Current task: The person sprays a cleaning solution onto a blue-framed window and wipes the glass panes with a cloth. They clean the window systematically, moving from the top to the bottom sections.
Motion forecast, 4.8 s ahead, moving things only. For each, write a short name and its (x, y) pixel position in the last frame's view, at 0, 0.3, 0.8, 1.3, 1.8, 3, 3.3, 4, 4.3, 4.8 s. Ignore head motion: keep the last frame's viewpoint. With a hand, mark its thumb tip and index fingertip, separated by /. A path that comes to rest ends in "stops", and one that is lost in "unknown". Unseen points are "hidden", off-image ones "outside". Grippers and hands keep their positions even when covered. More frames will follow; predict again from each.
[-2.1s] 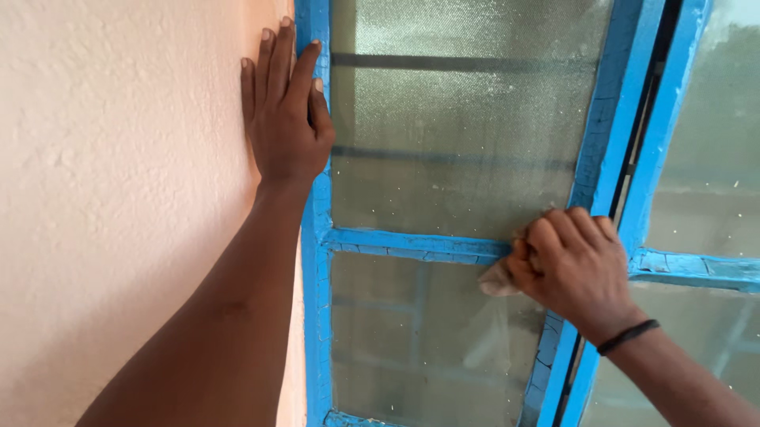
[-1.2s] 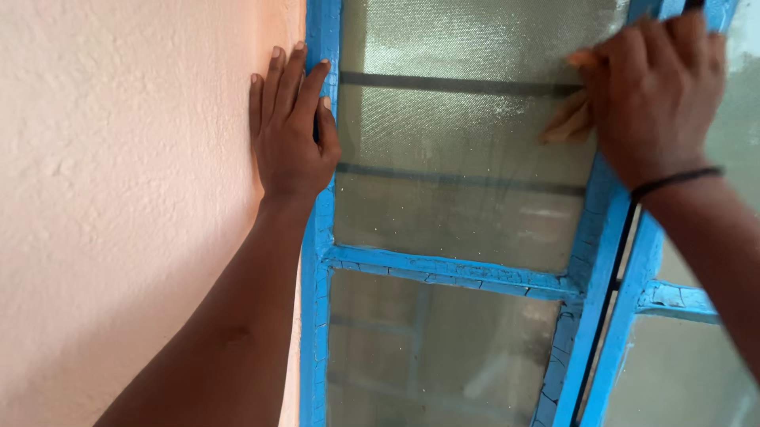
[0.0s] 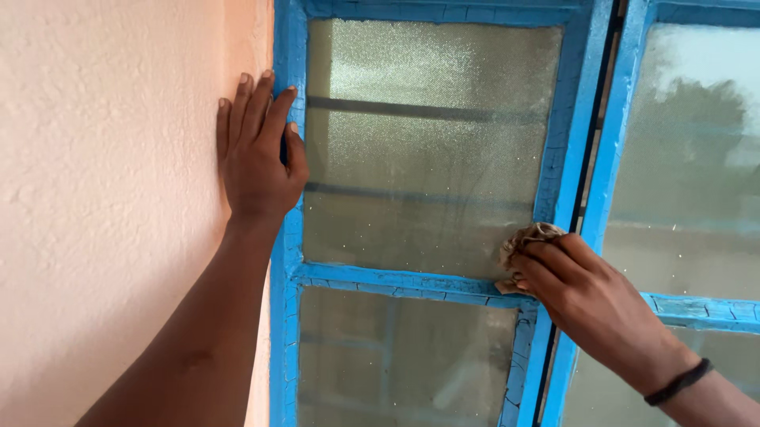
beige cleaning cloth: (526, 249) (481, 231) (445, 164) (428, 183) (367, 187) (526, 53) (539, 63) (547, 119) (557, 54) (535, 189)
left hand: (285, 126)/(291, 93) (288, 129)/(292, 93) (285, 127)/(289, 91) (286, 130)/(291, 93) (287, 122)/(278, 84) (298, 131)/(277, 85) (299, 134)/(277, 89) (287, 133)/(278, 87) (287, 137)/(278, 90) (286, 139)/(277, 92)
right hand: (529, 296)/(511, 257) (484, 267)/(462, 230) (427, 196)/(441, 138) (397, 209)/(433, 160) (338, 228)/(352, 176) (507, 88)/(532, 28) (521, 98)/(558, 49) (519, 143)/(587, 73) (530, 75)/outside (515, 218)/(558, 153)

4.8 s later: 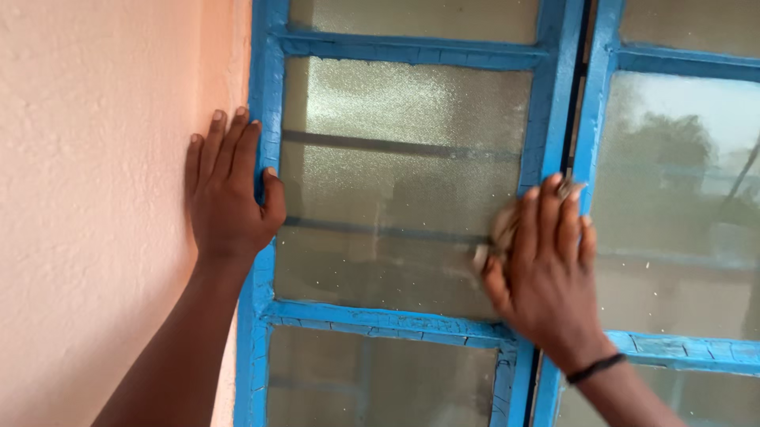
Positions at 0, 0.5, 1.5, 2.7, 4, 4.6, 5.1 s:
beige cleaning cloth: (513, 227) (470, 287) (342, 307) (429, 309) (269, 290) (271, 178) (255, 78)
left hand: (262, 172)/(255, 125) (263, 172)/(255, 127) (261, 168)/(254, 122) (274, 165)/(254, 123) (253, 157)/(254, 134) (241, 150)/(248, 123) (253, 156)/(233, 115)
right hand: (495, 255)/(534, 191) (461, 330)/(487, 264) (330, 344)/(317, 319) (422, 360)/(406, 320) (270, 325)/(262, 313) (277, 189)/(282, 182) (250, 130)/(245, 86)

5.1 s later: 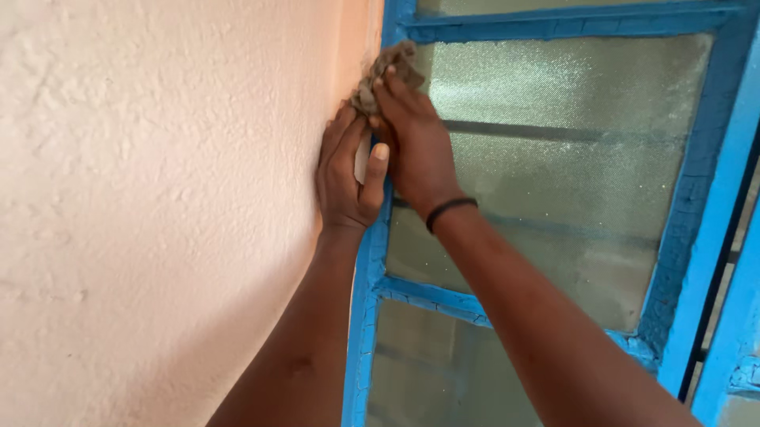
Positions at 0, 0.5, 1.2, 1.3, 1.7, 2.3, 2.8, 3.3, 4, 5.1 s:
beige cleaning cloth: (387, 76) (380, 182) (388, 173) (394, 117) (437, 61) (510, 51) (401, 50) (393, 187) (614, 35) (637, 82)
left hand: (382, 147)/(365, 111) (367, 143)/(349, 104) (368, 143)/(363, 114) (381, 147)/(366, 115) (384, 152)/(367, 118) (381, 152)/(369, 121) (383, 152)/(370, 119) (370, 145)/(366, 117) (374, 151)/(370, 121) (394, 177)/(401, 138)
right hand: (379, 124)/(379, 84) (387, 233)/(374, 221) (402, 197)/(392, 189) (422, 138)/(410, 129) (435, 63)/(445, 70) (501, 47)/(525, 76) (405, 66)/(412, 64) (405, 187)/(394, 177) (645, 45)/(639, 48) (698, 98)/(647, 83)

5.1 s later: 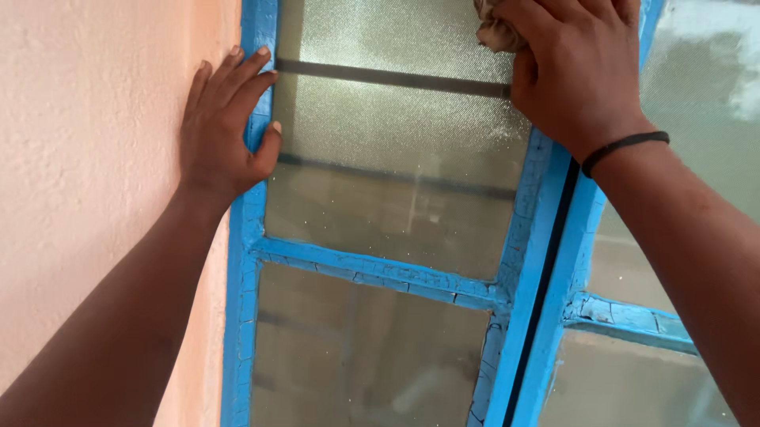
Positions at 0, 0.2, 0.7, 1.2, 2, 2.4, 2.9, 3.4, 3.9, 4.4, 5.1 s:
beige cleaning cloth: (499, 24) (494, 19) (493, 30) (492, 41) (493, 38) (479, 31) (484, 40) (381, 29) (455, 85) (432, 136) (394, 147)
left hand: (267, 123)/(272, 77) (268, 128)/(271, 84) (266, 129)/(263, 97) (260, 149)/(256, 101) (249, 157)/(257, 104) (247, 158)/(253, 110) (246, 158)/(249, 109) (246, 157)/(248, 109) (248, 158)/(249, 110) (242, 158)/(239, 110) (242, 157)/(237, 108)
right hand: (551, 44)/(506, 24) (545, 45)/(510, 34) (543, 59)/(524, 50) (535, 60)/(523, 44) (529, 65)/(521, 44) (491, 72)/(511, 13) (419, 118)/(451, 25) (341, 101)/(345, 32) (478, 55)/(445, 61) (419, 70)/(414, 34) (361, 77)/(368, 11)

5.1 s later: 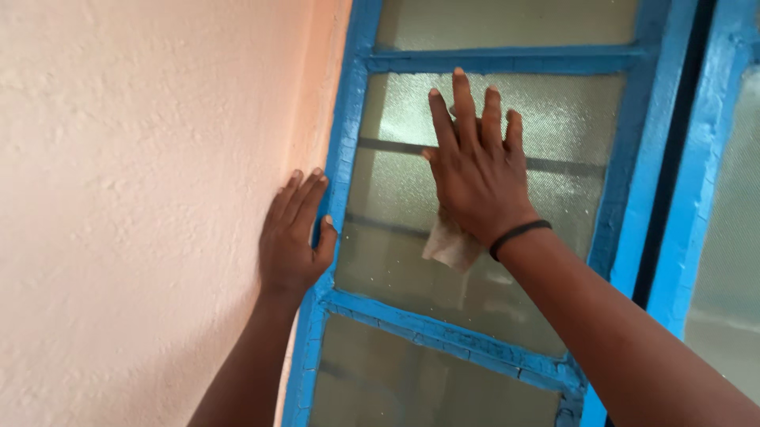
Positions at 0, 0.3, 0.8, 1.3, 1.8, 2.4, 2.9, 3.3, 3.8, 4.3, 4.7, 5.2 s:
beige cleaning cloth: (457, 213) (458, 186) (456, 177) (485, 133) (436, 179) (389, 134) (369, 140) (364, 164) (357, 187) (365, 132) (362, 165) (349, 257)
left hand: (322, 218)/(323, 178) (320, 217)/(321, 175) (320, 217)/(320, 177) (318, 216)/(319, 176) (318, 216)/(319, 177) (316, 215)/(320, 177) (321, 215)/(317, 177) (323, 219)/(316, 179) (311, 211)/(318, 179) (313, 213)/(317, 179) (313, 216)/(307, 171) (317, 216)/(313, 182)
right hand: (429, 152)/(438, 99) (459, 166)/(450, 138) (448, 176)/(444, 161) (457, 123)/(471, 59) (404, 186)/(416, 123) (357, 134)/(375, 78) (338, 153)/(363, 92) (336, 193)/(349, 130) (343, 212)/(347, 171) (342, 160)/(355, 101) (336, 200)/(348, 144) (322, 298)/(330, 246)

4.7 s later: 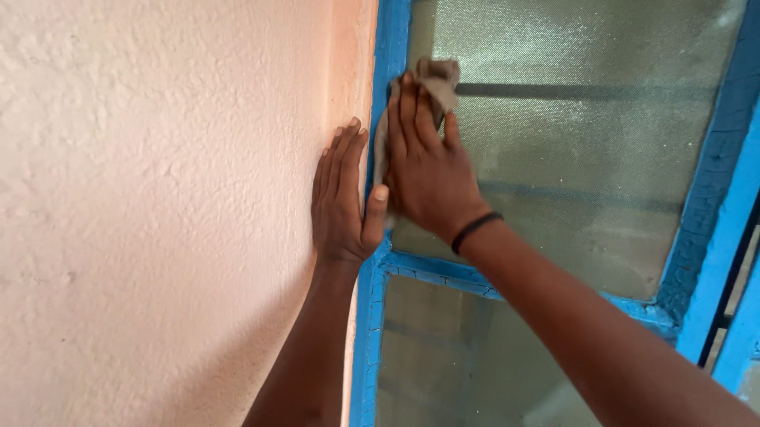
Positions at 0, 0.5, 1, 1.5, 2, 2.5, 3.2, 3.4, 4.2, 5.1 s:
beige cleaning cloth: (416, 119) (409, 221) (452, 276) (609, 311) (628, 321) (712, 260) (673, 41) (663, 51) (543, 21) (460, 75)
left hand: (380, 183)/(361, 132) (377, 181)/(366, 144) (377, 179)/(370, 145) (369, 179)/(371, 147) (370, 182)/(372, 151) (370, 183)/(371, 152) (369, 185)/(371, 154) (369, 183)/(370, 152) stops
right hand: (388, 161)/(399, 96) (386, 265)/(389, 211) (451, 308)/(441, 285) (599, 344)/(598, 309) (643, 344)/(624, 312) (663, 274)/(743, 215) (637, 46)/outside (659, 43)/outside (529, 30)/(523, 22) (457, 34)/(452, 32)

